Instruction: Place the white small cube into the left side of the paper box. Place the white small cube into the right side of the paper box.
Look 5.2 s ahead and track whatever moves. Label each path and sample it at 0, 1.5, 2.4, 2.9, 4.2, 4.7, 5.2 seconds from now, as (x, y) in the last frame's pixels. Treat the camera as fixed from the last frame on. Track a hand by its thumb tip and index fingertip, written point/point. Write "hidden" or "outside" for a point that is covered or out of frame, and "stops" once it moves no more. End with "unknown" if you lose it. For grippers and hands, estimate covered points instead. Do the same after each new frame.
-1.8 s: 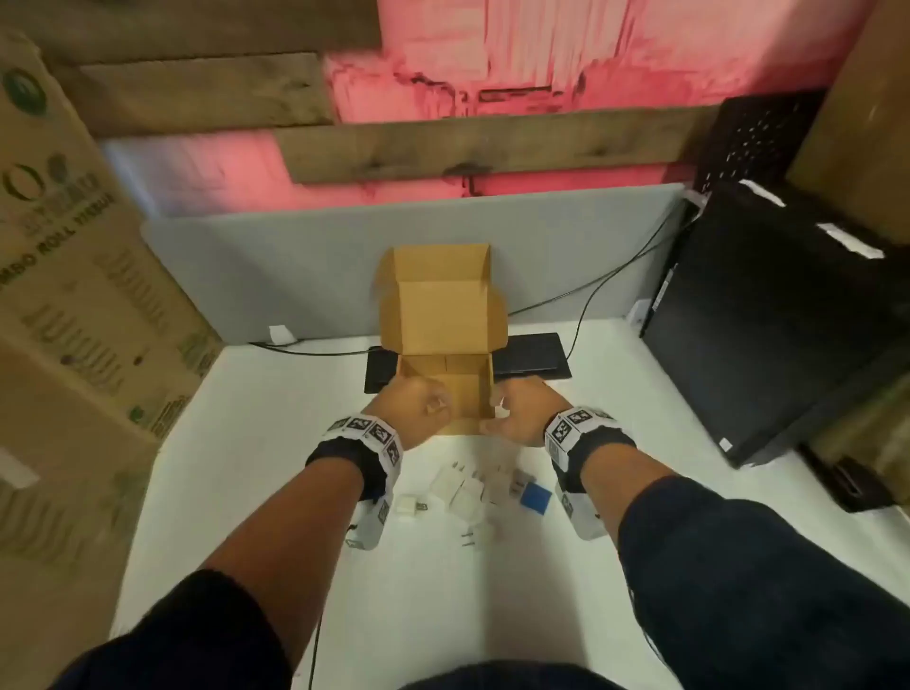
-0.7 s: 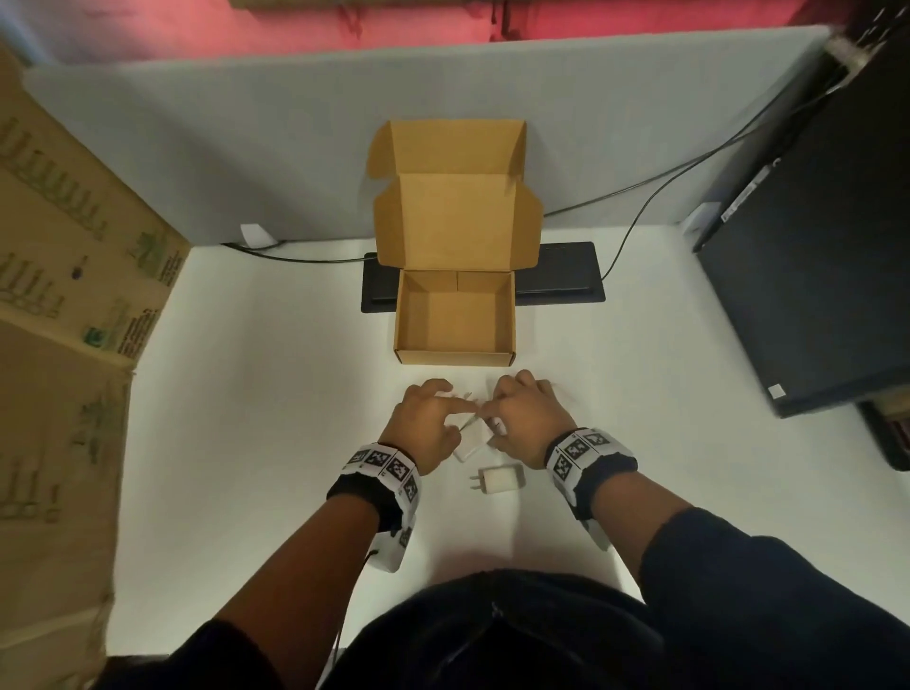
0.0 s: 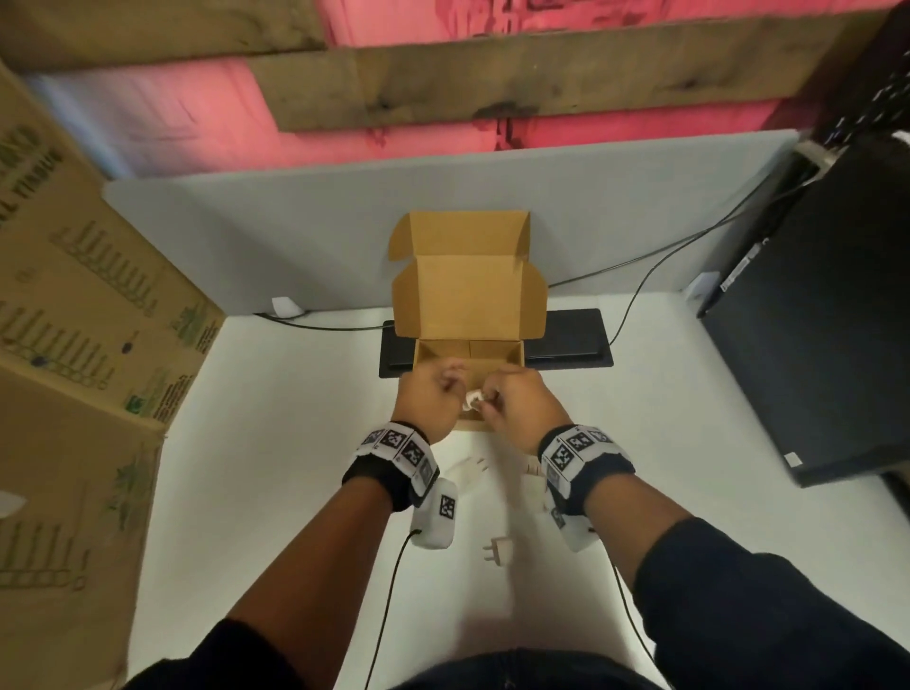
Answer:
white charger cube: (471, 400) (443, 384) (460, 378) stops
white charger cube: (462, 474) (462, 474) (462, 474) (469, 477) (456, 398) (462, 399) (460, 414)
white charger cube: (533, 491) (533, 491) (533, 491) (526, 495) (481, 406) (491, 408) (488, 414)
left hand: (455, 384)/(473, 374) (436, 387)/(439, 351) (447, 398)/(443, 366) (466, 503)/(473, 471) (448, 402)/(454, 391) (471, 405)/(453, 389) (452, 400)/(452, 383)
right hand: (483, 405)/(493, 412) (450, 403)/(445, 394) (483, 400)/(476, 378) (534, 519)/(521, 476) (476, 418)/(487, 405) (503, 419)/(502, 408) (504, 425)/(505, 420)

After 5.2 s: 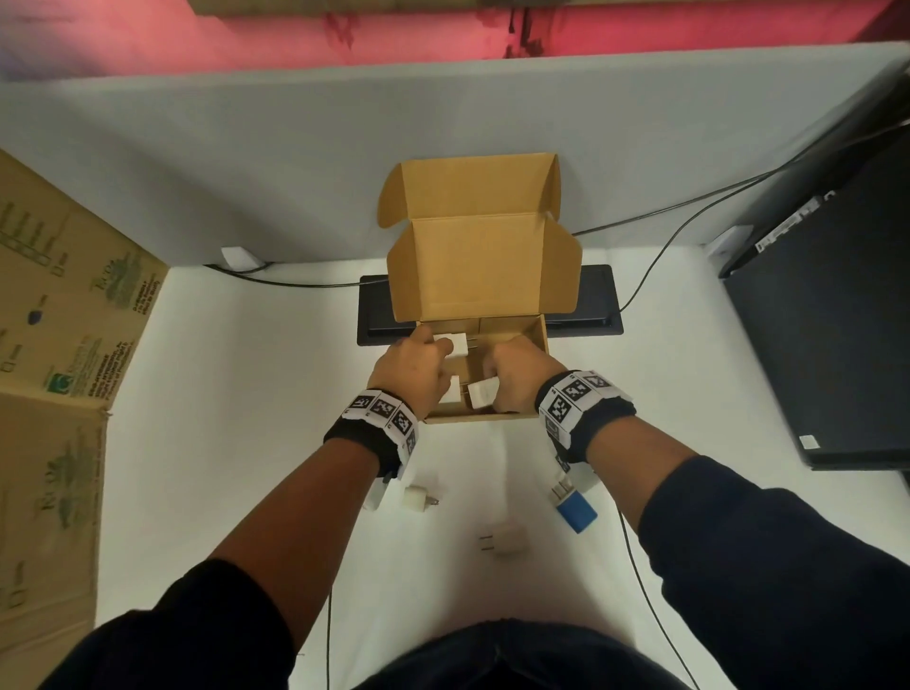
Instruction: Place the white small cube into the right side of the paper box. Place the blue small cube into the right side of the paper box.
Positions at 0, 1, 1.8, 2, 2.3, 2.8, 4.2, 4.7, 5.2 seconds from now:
brown cardboard box: (482, 341) (480, 340) (480, 341) (481, 345) (486, 353) (486, 353) (504, 330) (517, 379) (517, 379)
white charger cube: (483, 393) (467, 401) (456, 408) (456, 408) (456, 408) (456, 408) hidden hidden hidden
white charger cube: (563, 487) (563, 487) (563, 487) (563, 487) (563, 487) (576, 478) (529, 353) (524, 344) (534, 384)
blue charger cube: (576, 511) (576, 511) (576, 511) (576, 511) (576, 511) (576, 511) (576, 511) (569, 462) (561, 407)
left hand: (442, 377)/(442, 355) (439, 387)/(448, 363) (452, 413)/(463, 370) (451, 409)/(461, 361) (442, 405)/(438, 365) (445, 507)/(445, 452) (521, 355)/(510, 330) (520, 389)/(521, 353) (543, 437)/(526, 376)
right hand: (502, 405)/(503, 400) (485, 405)/(475, 394) (480, 389)/(488, 386) (503, 392)/(512, 395) (554, 437)/(564, 438) (570, 479)/(565, 450) (541, 386)/(558, 369) (576, 520)/(583, 484) (547, 426)/(556, 397)

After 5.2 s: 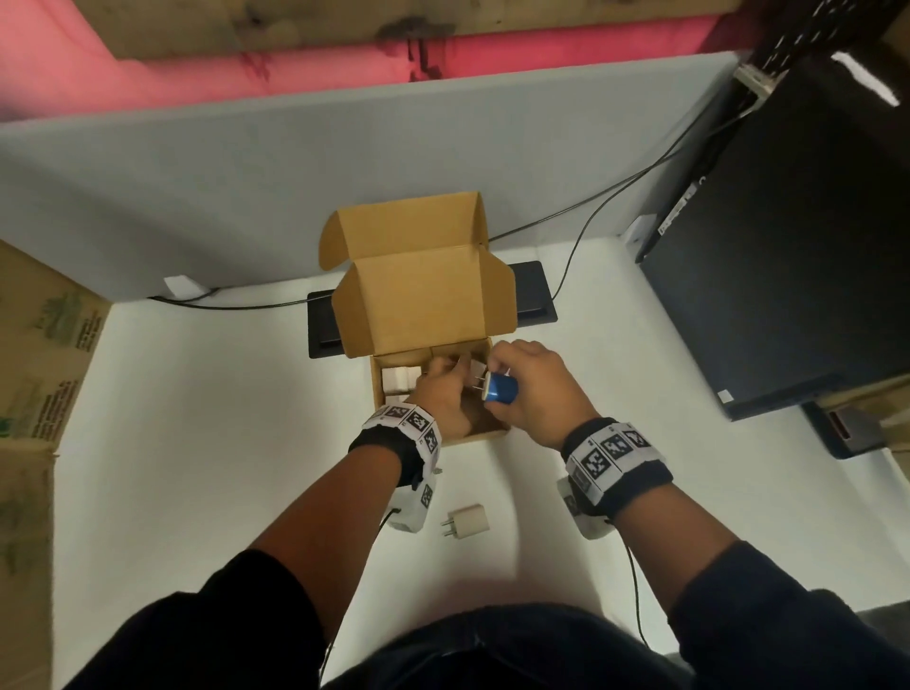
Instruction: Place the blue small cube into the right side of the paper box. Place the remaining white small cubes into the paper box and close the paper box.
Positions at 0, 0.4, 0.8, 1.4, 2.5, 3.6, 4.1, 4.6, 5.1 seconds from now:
blue charger cube: (499, 387) (477, 407) (482, 400) (488, 391) (486, 382) stops
white charger cube: (468, 521) (468, 521) (468, 521) (468, 521) (468, 521) (482, 388) (488, 409) stops
small white plug cube: (377, 496) (377, 496) (377, 496) (377, 496) (377, 496) (446, 394) (447, 398) (453, 393) (455, 401)
left hand: (492, 422)/(473, 369) (440, 385)/(444, 379) (447, 377)/(467, 366) (480, 402)/(475, 361) (431, 387)/(437, 378) (469, 404)/(453, 383) (446, 409)/(448, 387) (458, 399)/(459, 377) (482, 411)/(455, 405)
right hand: (490, 407)/(493, 378) (480, 422)/(480, 410) (484, 395)/(479, 403) (503, 396)/(509, 394) (511, 388)/(517, 383) (483, 403)/(460, 377) (489, 407)/(486, 413) (498, 400)/(493, 407) (488, 375)/(479, 368)

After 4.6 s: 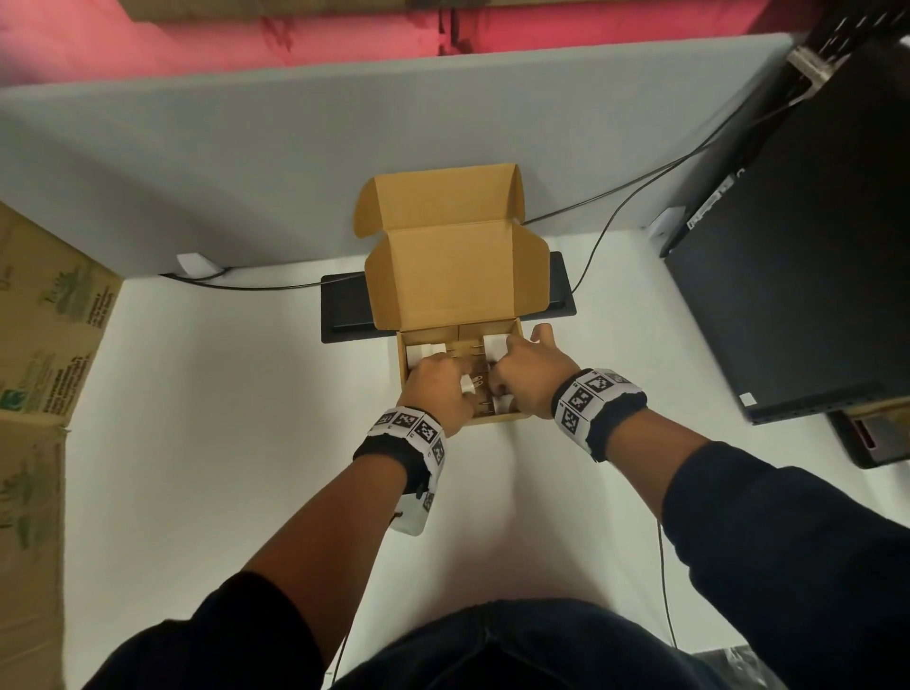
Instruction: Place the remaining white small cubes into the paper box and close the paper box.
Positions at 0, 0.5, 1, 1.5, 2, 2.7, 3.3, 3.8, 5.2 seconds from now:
brown cardboard box: (461, 347) (461, 347) (461, 347) (460, 348) (460, 351) (469, 380) (474, 394) (485, 412) (480, 413)
small white plug cube: (466, 384) (467, 392) (468, 399) (469, 406) (469, 406) (469, 406) (469, 406) (469, 406) hidden
left hand: (473, 391)/(474, 368) (496, 404)/(469, 397) (488, 407)/(480, 395) (375, 319)/(377, 347) (353, 280)/(402, 289) (388, 382)/(404, 365) (360, 346)/(398, 358) (382, 352)/(417, 366) (447, 468)/(441, 483)
right hand: (513, 394)/(508, 400) (504, 367)/(495, 360) (498, 373)/(498, 368) (555, 275)/(560, 283) (572, 247)/(526, 283) (566, 305)/(529, 318) (559, 326)/(546, 334) (555, 360)/(543, 372) (542, 441)/(548, 448)

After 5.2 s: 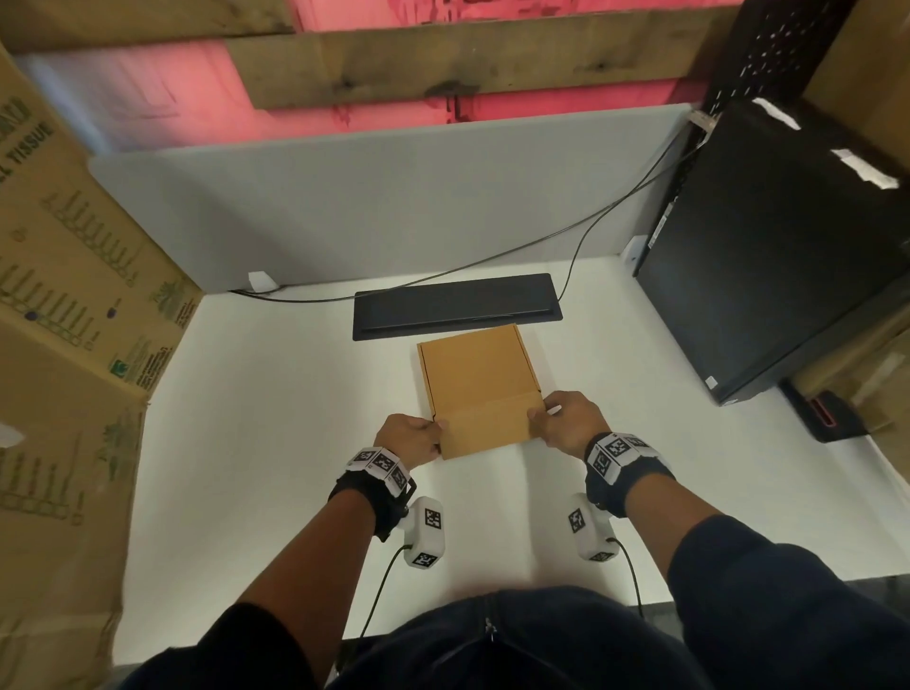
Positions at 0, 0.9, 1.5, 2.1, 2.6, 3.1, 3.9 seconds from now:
brown cardboard box: (479, 387) (478, 370) (478, 370) (472, 374) (471, 374) (472, 371) (464, 348)
left hand: (451, 425)/(446, 441) (448, 406)/(427, 364) (442, 409)/(424, 372) (434, 409)/(416, 371) (432, 407)/(417, 370) (431, 413)/(420, 370) (435, 395)/(450, 349)
right hand: (530, 407)/(537, 417) (524, 412)/(531, 400) (532, 397)/(543, 397) (528, 397)/(527, 395) (526, 401)/(527, 401) (527, 407)/(528, 397) (513, 387)/(501, 359)

